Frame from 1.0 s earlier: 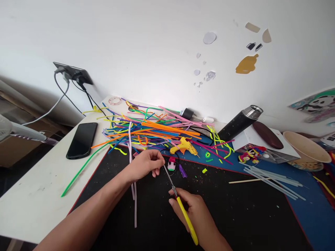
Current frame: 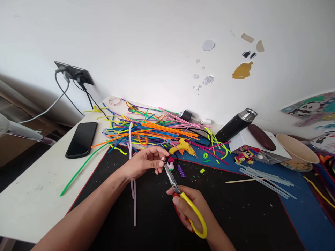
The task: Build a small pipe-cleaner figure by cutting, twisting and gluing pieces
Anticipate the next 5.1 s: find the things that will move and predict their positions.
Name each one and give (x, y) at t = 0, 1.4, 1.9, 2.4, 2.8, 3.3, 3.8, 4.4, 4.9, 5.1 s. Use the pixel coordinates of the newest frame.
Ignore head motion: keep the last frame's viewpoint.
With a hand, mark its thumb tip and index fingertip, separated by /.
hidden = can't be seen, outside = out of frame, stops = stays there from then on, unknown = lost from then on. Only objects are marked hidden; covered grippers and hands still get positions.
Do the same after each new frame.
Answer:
scissors with red and yellow handles: (180, 195) (179, 195) (179, 193) (185, 190) (207, 173) (198, 159) (193, 168) (194, 166) (188, 171) (186, 171)
tiny pale pipe-cleaner piece: (164, 160) (163, 163) (164, 161) (170, 155) (203, 137) (194, 126) (185, 134) (186, 135) (178, 137) (177, 138)
pink lighter: hidden hidden hidden hidden (143, 160) (140, 161) (154, 138) (172, 139) (174, 143) (174, 143)
left hand: (166, 164)/(167, 156) (168, 158)/(161, 163) (170, 158)/(163, 162) (165, 148)/(162, 154) (148, 128)/(145, 134) (138, 162)/(143, 162) (154, 138)/(154, 143) (175, 135)/(170, 145) (177, 135)/(167, 150) (176, 135)/(167, 150)
right hand: (174, 195)/(166, 195) (173, 196)/(165, 197) (173, 193)/(166, 195) (179, 190)/(171, 190) (204, 167)/(194, 166) (195, 153)/(186, 153) (189, 164)/(181, 164) (189, 163)/(182, 162) (179, 169)/(177, 163) (179, 169)/(177, 162)

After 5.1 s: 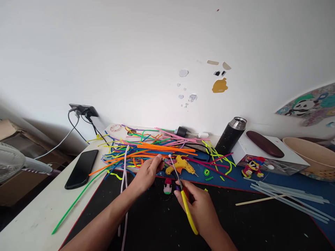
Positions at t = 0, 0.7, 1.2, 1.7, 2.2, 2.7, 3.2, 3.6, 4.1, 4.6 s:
tiny pale pipe-cleaner piece: (170, 155) (168, 157) (167, 157) (164, 159) (164, 158) (164, 160) (163, 161) (168, 157) (166, 158) (165, 161)
right hand: (174, 191)/(174, 183) (175, 192)/(173, 182) (176, 191)/(175, 181) (170, 196)/(169, 188) (178, 195)/(168, 197) (189, 190)/(171, 200) (190, 189)/(171, 202) (188, 189)/(171, 195) (178, 193)/(169, 193) (173, 196)/(167, 194)

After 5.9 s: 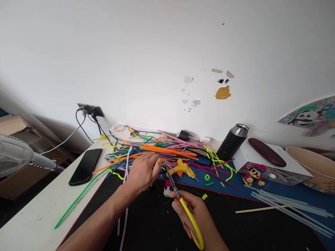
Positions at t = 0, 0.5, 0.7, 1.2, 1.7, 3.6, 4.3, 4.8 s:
tiny pale pipe-cleaner piece: (165, 165) (170, 160) (171, 158) (168, 160) (168, 161) (169, 161) (166, 161) (172, 158)
pink lighter: (162, 166) (165, 165) (166, 165) (165, 166) (160, 163) (160, 161) (158, 158) (161, 162)
left hand: (161, 158)/(156, 169) (163, 159)/(158, 170) (165, 160)/(160, 172) (165, 158)/(161, 172) (161, 154)/(158, 168) (170, 163)/(169, 164) (165, 159)/(165, 164) (170, 165)/(169, 167)
right hand: (172, 199)/(167, 197) (177, 194)/(168, 194) (176, 193)/(168, 194) (172, 196)/(165, 194) (172, 196)/(166, 194) (190, 213)/(172, 210) (184, 197)/(167, 199) (174, 196)/(170, 190)

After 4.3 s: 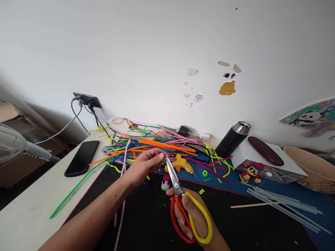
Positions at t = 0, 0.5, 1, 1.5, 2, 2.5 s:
tiny pale pipe-cleaner piece: (166, 156) (172, 153) (168, 155) (171, 154) stops
pink lighter: (157, 153) (161, 157) (165, 161) (162, 153) (170, 164) (170, 167)
left hand: (165, 154)/(164, 159) (169, 160)/(169, 162) (176, 167)/(171, 170) (168, 155)/(167, 160) (180, 172)/(179, 174) (182, 175)/(175, 184)
right hand: (183, 192)/(165, 193) (173, 191)/(168, 184) (171, 193)/(171, 181) (168, 193)/(168, 183) (168, 193)/(168, 182) (182, 193)/(167, 191)

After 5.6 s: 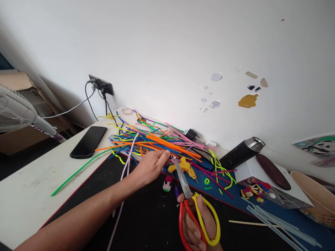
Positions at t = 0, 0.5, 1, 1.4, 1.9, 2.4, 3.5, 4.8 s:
scissors with red and yellow handles: (189, 199) (190, 198) (190, 197) (190, 197) (190, 198) (184, 197) (187, 191) (182, 173)
tiny pale pipe-cleaner piece: (174, 158) (176, 157) (177, 157) (177, 157) (177, 157) (175, 155) (182, 153) (179, 139)
pink lighter: (170, 160) (169, 160) (172, 159) (173, 160) (171, 158) (165, 147) (183, 180) (174, 164)
left hand: (170, 151)/(162, 164) (170, 151)/(161, 164) (173, 150)/(165, 165) (174, 152)/(166, 166) (171, 149)/(165, 165) (167, 141)/(167, 155) (197, 194)/(187, 195) (186, 172)/(180, 175)

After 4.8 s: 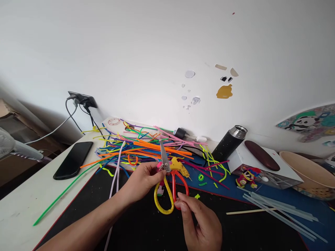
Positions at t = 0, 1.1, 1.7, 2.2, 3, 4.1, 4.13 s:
scissors with red and yellow handles: (168, 174) (169, 181) (176, 186) (176, 183) (168, 188) stops
tiny pale pipe-cleaner piece: (161, 141) (165, 141) (168, 145) (169, 147) (159, 152) (156, 153) (156, 153)
pink lighter: (160, 167) (159, 171) (165, 174) (151, 156) (150, 159) stops
left hand: (171, 173)/(167, 177) (170, 179)/(165, 188) (175, 181)/(172, 187) (152, 149)/(155, 169) (150, 150)/(146, 167) stops
right hand: (182, 204)/(177, 194) (196, 192)/(179, 181) (198, 189)/(172, 193) (193, 194)/(173, 187) (178, 199)/(167, 188) (175, 201)/(166, 185) (175, 200)/(166, 185)

